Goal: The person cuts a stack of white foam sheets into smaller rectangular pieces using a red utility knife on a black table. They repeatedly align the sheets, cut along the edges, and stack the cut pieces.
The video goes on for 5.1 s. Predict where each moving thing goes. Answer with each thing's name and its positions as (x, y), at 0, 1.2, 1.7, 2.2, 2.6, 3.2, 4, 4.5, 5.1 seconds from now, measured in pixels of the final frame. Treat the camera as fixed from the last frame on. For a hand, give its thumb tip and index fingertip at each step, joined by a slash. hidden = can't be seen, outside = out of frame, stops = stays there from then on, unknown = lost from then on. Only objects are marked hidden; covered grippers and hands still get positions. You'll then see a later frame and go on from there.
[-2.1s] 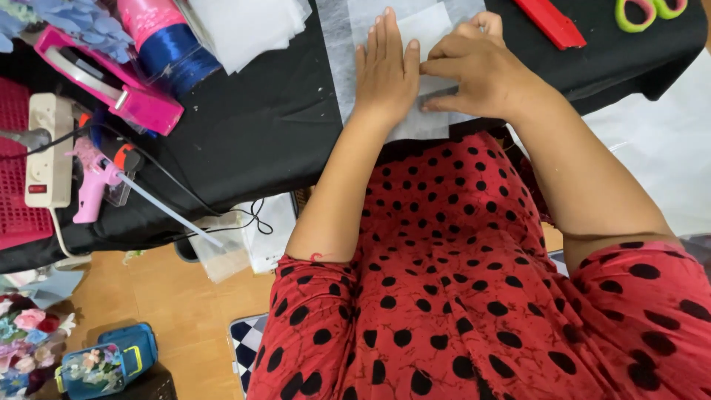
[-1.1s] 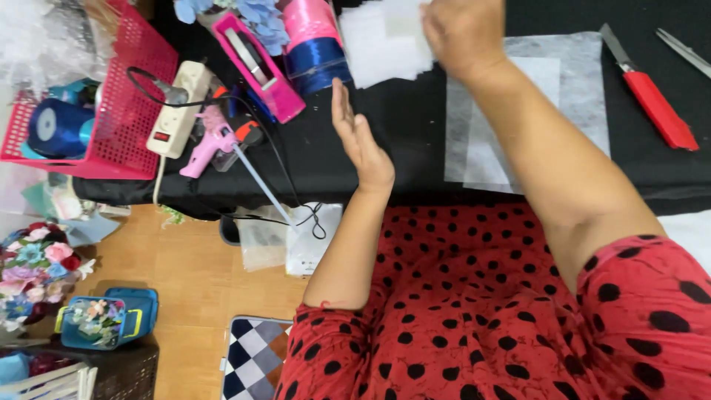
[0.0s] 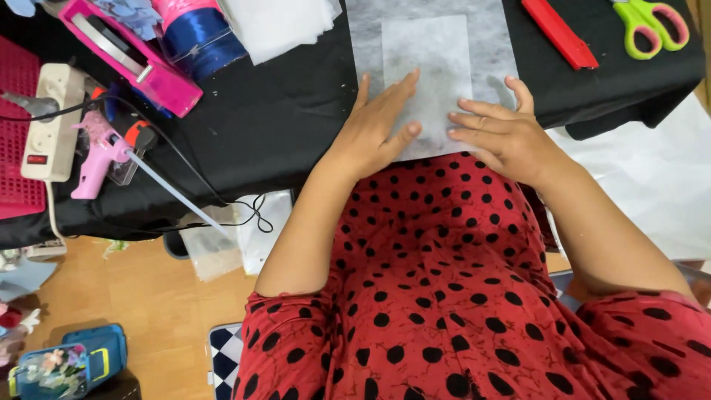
red utility knife: (553, 27) (553, 27) (553, 27) (553, 27) (553, 27) (553, 27) (553, 27) (553, 27) (567, 19)
narrow white foam sheet: (428, 84) (430, 79) (417, 75) (428, 69) (434, 68) (439, 72) (438, 69) (452, 66) (451, 62)
left hand: (421, 128)/(418, 72) (379, 95)/(397, 87) (337, 86)/(365, 32) (378, 83)/(388, 60) (400, 94)/(404, 75) (419, 103)/(422, 87) (419, 84)/(421, 60) (449, 64)/(431, 31) (446, 66)/(428, 32)
right hand: (462, 143)/(450, 135) (447, 60)/(454, 24) (436, 81)/(435, 77) (453, 66)/(478, 40) (453, 77)/(456, 59) (451, 89)/(458, 54) (446, 92)/(454, 63) (454, 91)/(459, 59) (552, 50)/(556, 14)

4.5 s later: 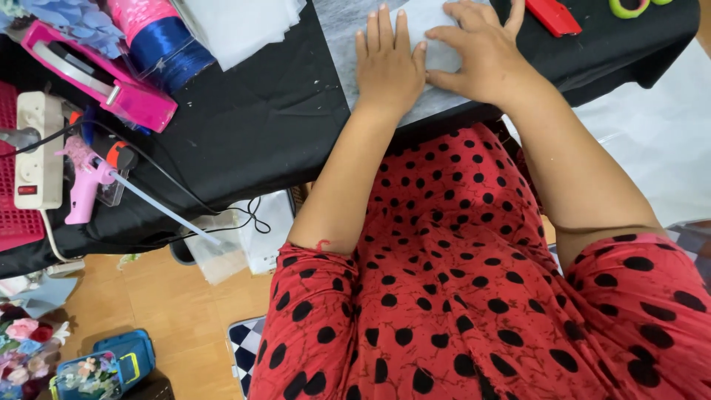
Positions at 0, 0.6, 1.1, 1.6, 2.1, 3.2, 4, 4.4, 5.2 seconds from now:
red utility knife: (551, 13) outside (539, 131) (511, 112) (497, 112) (498, 111) (503, 82) (487, 79) (488, 68)
left hand: (422, 44)/(401, 11) (420, 46)/(398, 12) (418, 47)/(397, 11) (417, 44)/(395, 9) (386, 29)/outside (423, 48)/(406, 13) stops
right hand: (429, 73)/(431, 38) (527, 18)/outside (553, 160)/(539, 118) (512, 141)/(507, 98) (497, 140)/(496, 98) (500, 137)/(498, 94) (509, 114)/(507, 75) (490, 112)/(488, 79) (489, 97)/(486, 70)

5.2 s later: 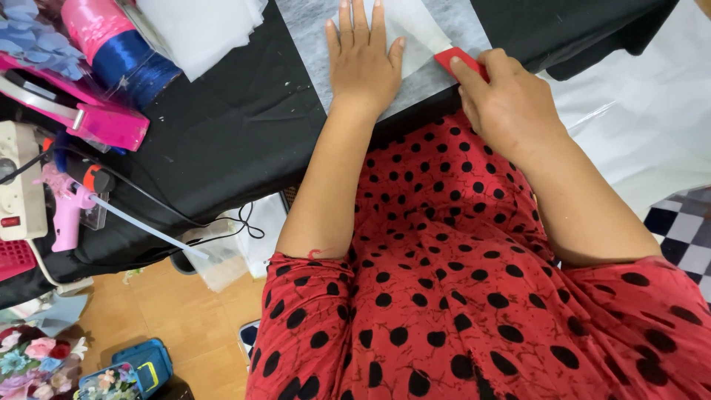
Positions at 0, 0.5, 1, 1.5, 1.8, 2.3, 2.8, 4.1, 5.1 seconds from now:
red utility knife: (454, 61) (459, 55) (470, 52) (460, 34) (460, 36) (460, 21) (443, 4) hidden outside
narrow white foam sheet: (404, 33) (407, 33) (406, 33) (406, 32) (405, 32) (408, 34) (406, 29) (405, 30) outside
left hand: (400, 39)/outside (399, 39)/(376, 3) (399, 40)/(375, 3) (399, 40)/(375, 3) (399, 40)/(375, 3) (398, 41)/(375, 4) (399, 41)/(376, 4) (396, 40)/(375, 1) (293, 57)/(279, 23)
right hand: (466, 86)/(459, 58) (470, 81)/(463, 52) (481, 80)/(474, 47) (469, 65)/(461, 33) (471, 67)/(463, 34) (476, 54)/(466, 22) (455, 40)/(447, 5) (451, 12)/outside outside

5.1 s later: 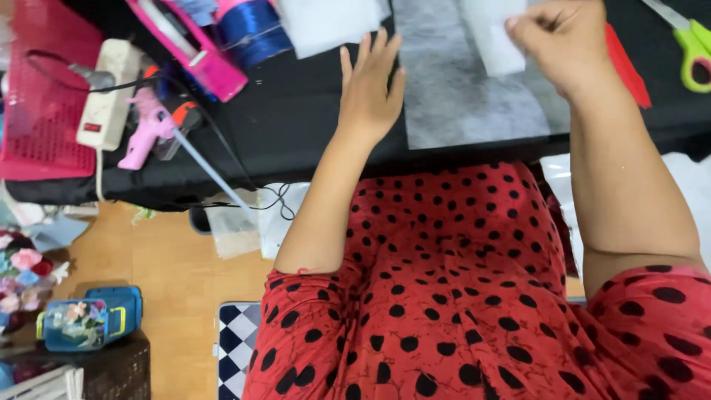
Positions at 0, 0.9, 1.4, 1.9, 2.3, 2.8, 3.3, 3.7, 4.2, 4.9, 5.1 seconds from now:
large translucent white foam sheet: (480, 64) (480, 64) (479, 65) (475, 92) (483, 96) (470, 99) (469, 98) (472, 101) (472, 68) (448, 54) (448, 61)
left hand: (401, 68)/(399, 36) (388, 104)/(391, 86) (418, 151)/(420, 133) (403, 151)/(404, 154) (397, 104)/(397, 108) (399, 90)/(398, 58) (397, 84)/(403, 64) (445, 72)/(441, 58) (429, 44)/(425, 51) (421, 52)/(393, 29) (412, 58)/(387, 28)

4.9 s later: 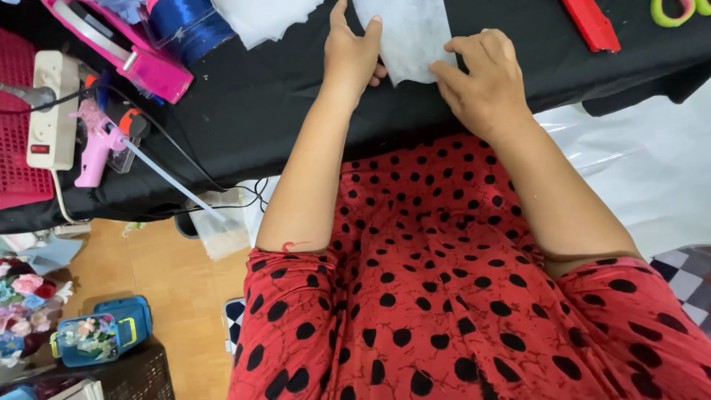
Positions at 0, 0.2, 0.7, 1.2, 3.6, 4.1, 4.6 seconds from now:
red utility knife: (589, 19) (589, 19) (589, 19) (589, 19) (562, 35) (507, 151) (492, 138)
large translucent white foam sheet: (405, 20) (406, 29) (414, 24) (408, 22) (428, 35) (425, 22) (427, 15)
left hand: (372, 23)/outside (365, 30)/outside (395, 46)/(396, 17) (394, 50)/(391, 24) (416, 24)/outside (415, 21)/outside (415, 18)/outside
right hand: (442, 63)/(438, 64) (440, 63)/(438, 68) (431, 76)/(441, 41) (436, 74)/(441, 47) (568, 58)/(582, 22) (524, 176)/(529, 150) (501, 165)/(505, 131)

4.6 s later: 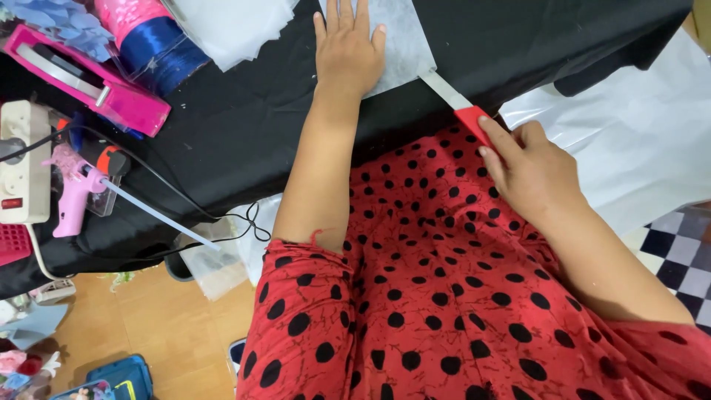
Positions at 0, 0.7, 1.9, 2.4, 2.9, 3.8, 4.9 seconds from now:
red utility knife: (475, 122) (448, 113) (440, 90) (442, 94) (449, 90) (430, 65) (452, 29)
large translucent white foam sheet: (391, 24) (395, 31) hidden hidden (389, 37) (379, 23) (377, 15)
right hand: (487, 152)/(485, 118) (453, 145)/(454, 102) (448, 123)/(446, 83) (453, 126)/(450, 87) (461, 124)/(459, 85) (440, 93)/(433, 55) (471, 65)/(464, 29)

